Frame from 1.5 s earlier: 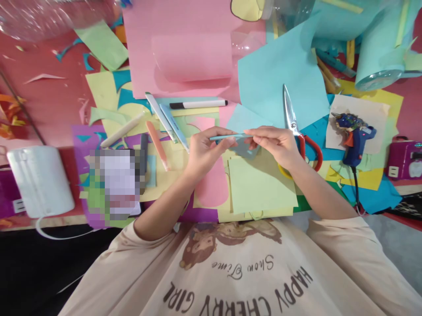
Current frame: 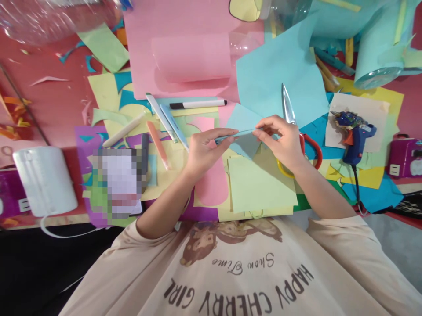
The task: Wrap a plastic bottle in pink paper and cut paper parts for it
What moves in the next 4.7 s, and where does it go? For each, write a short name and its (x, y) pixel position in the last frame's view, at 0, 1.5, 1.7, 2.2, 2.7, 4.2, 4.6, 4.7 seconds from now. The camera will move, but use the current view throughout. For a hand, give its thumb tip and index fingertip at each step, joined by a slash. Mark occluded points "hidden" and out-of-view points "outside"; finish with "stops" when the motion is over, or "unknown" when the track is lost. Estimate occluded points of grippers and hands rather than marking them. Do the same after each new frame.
thin light blue paper tube: (237, 134) (219, 115) stops
small light blue paper piece: (244, 126) (244, 148) (243, 147) (242, 158) (242, 156) (243, 153) stops
left hand: (235, 137)/(236, 132) (237, 136)/(230, 137) (238, 138)/(233, 136) (234, 142)/(243, 134) (242, 144)/(244, 133) (231, 133)/(232, 127) (230, 132)/(232, 131) (235, 138)/(235, 133)
right hand: (254, 132)/(256, 132) (256, 134)/(251, 120) (252, 136)/(253, 129) (252, 135)/(246, 135) (248, 139)/(243, 136) (256, 131)/(254, 130) (257, 133)/(256, 133) (255, 136)/(254, 135)

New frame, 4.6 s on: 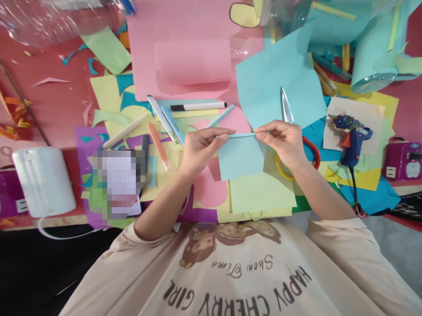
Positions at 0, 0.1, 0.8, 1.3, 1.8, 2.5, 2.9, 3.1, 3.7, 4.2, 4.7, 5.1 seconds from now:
left hand: (229, 134)/(232, 133) (235, 140)/(235, 135) (242, 146)/(242, 144) (235, 137)/(234, 137) (232, 133)/(232, 133) (234, 134)/(235, 135) (244, 146)/(241, 144) (241, 143)/(239, 143) (224, 129)/(224, 131) (230, 135)/(230, 136) (237, 140)/(238, 140) (236, 141)/(238, 139)
right hand: (256, 136)/(255, 135) (254, 138)/(253, 138) (246, 147)/(245, 147) (252, 138)/(252, 139) (255, 134)/(252, 133) (252, 137)/(249, 135) (247, 145)/(244, 147) (248, 144)/(245, 146) (258, 130)/(254, 129) (251, 134)/(247, 137) (247, 141)/(243, 141) (247, 143)/(244, 140)

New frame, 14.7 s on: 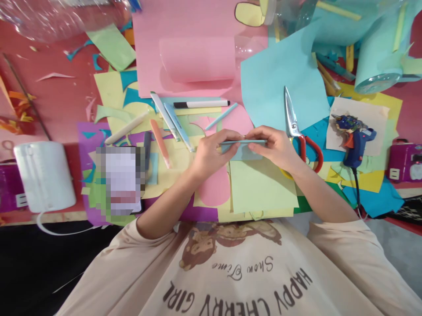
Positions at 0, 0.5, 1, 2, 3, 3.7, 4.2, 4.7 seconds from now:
small light blue paper piece: (243, 149) (245, 155) (244, 152) (244, 146) (254, 141) (252, 152) (250, 149) (248, 149)
left hand: (239, 143)/(241, 140) (243, 143)/(243, 143) (242, 144)/(242, 144) (242, 145)/(240, 137) (252, 159)/(248, 137) (252, 183)/(253, 125) (250, 176)/(250, 123) (249, 158)/(254, 138)
right hand: (247, 145)/(245, 141) (247, 146)/(248, 145) (247, 144)/(246, 144) (247, 142)/(248, 144) (249, 140)/(253, 145) (247, 144)/(255, 150) (246, 144)/(258, 157) (240, 154)/(252, 160)

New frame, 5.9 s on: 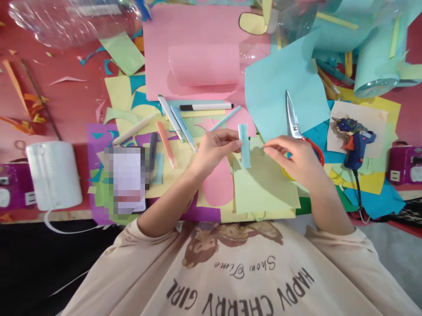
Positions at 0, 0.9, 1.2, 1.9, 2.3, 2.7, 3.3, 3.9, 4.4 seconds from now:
dark blue hot glue gun: (356, 140) (364, 136) (380, 133) (331, 145) (299, 125) (295, 135) (290, 136) (288, 141) (285, 143)
left hand: (244, 143)/(243, 140) (244, 145)/(244, 141) (243, 144)/(242, 140) (243, 144)/(243, 139) (240, 138)/(237, 130) (240, 143)/(242, 130) (242, 144)/(246, 133) (241, 144)/(243, 130) (237, 141)/(238, 128)
right hand: (265, 150)/(266, 153) (350, 155)/(369, 152) (357, 154)/(378, 151) (309, 156)/(308, 157) (285, 138)/(286, 144) (278, 144)/(284, 151) (274, 145)/(283, 151) (272, 149)/(284, 156) (272, 153)/(284, 158)

